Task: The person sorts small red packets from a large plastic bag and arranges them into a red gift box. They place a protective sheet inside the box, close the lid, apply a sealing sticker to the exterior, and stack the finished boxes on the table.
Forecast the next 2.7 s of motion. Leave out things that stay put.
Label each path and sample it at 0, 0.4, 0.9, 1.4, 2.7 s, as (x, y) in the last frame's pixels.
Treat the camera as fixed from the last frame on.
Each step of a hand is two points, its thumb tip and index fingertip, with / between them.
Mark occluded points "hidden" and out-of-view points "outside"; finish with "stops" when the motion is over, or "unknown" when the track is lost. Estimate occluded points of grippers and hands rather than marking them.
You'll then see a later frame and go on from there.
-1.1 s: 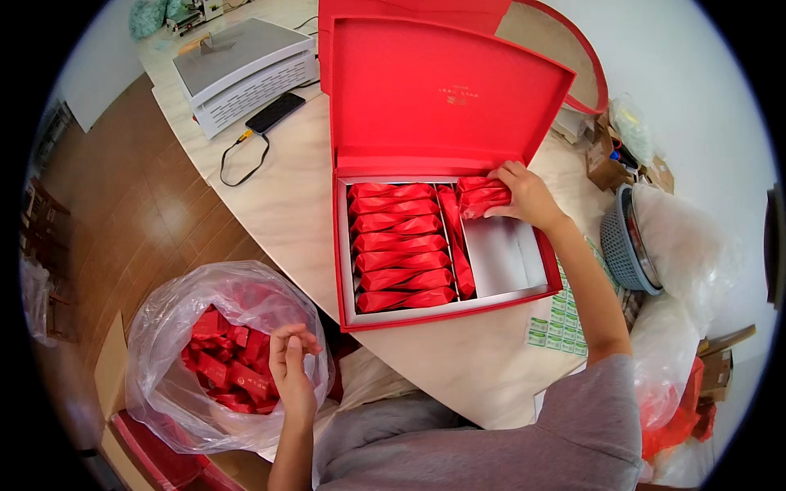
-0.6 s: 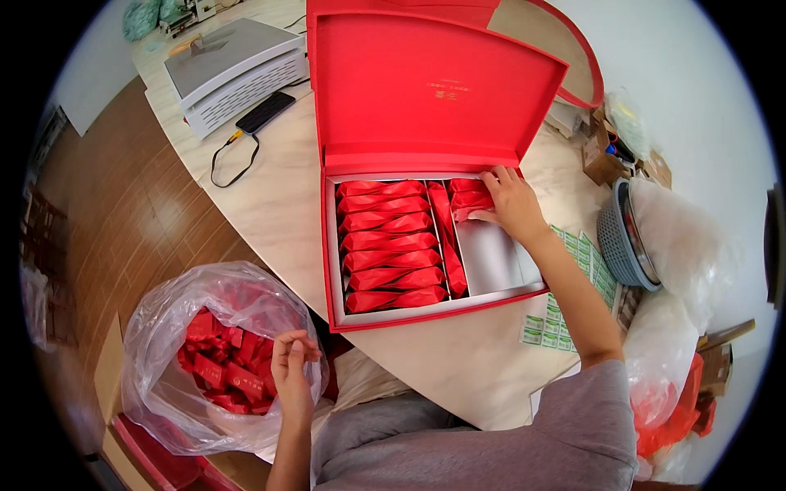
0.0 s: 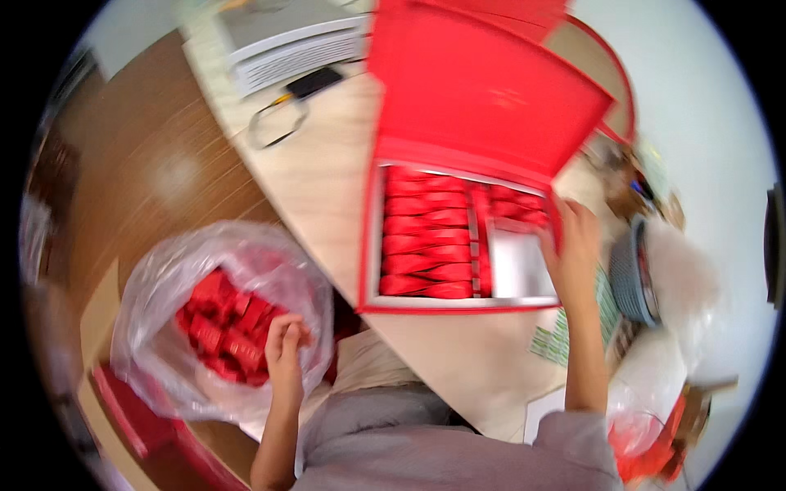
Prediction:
small red packet: hidden hidden hidden (231, 335) (241, 320)
left hand: (293, 325)/(301, 320) (244, 358)/(243, 349) (240, 350)/(237, 341) (216, 339)/(216, 329) (196, 354)/(200, 334)
right hand: (543, 238)/(560, 204) (302, 355)/(289, 343) (237, 286)/(225, 262) (240, 357)/(224, 314) (261, 327)/(263, 336)

